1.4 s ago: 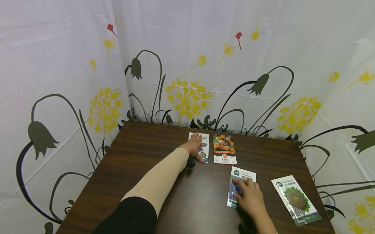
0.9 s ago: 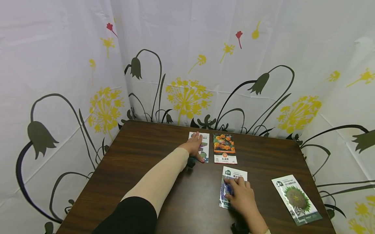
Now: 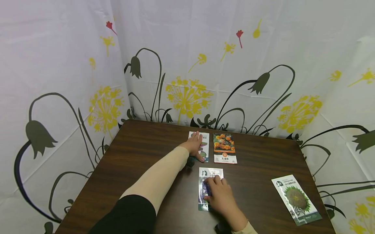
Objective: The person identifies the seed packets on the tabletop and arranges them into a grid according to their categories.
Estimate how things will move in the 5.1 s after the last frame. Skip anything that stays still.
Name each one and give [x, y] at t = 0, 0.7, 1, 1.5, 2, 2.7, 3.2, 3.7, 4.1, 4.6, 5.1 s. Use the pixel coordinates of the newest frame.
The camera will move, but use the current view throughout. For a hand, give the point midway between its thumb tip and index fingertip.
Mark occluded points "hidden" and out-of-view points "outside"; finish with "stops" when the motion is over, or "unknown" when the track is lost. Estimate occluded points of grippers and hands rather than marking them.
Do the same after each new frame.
lavender seed packet: [211, 189] [196, 189] [191, 187] stops
right hand: [197, 189] [182, 189] [178, 187] [177, 186] [177, 185] [204, 176] [240, 173] [280, 178] [282, 182] [285, 189] [281, 189]

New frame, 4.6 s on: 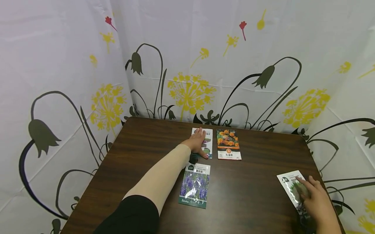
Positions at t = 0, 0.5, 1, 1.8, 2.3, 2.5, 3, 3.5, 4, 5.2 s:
sunflower seed packet: [302, 194] [301, 194] [298, 194] [288, 193] [283, 193] [282, 192] [275, 191] [270, 189] [262, 188] [233, 191]
right hand: [290, 185] [287, 185] [283, 185] [275, 184] [270, 183] [268, 183] [262, 182] [257, 182] [249, 181] [225, 184]

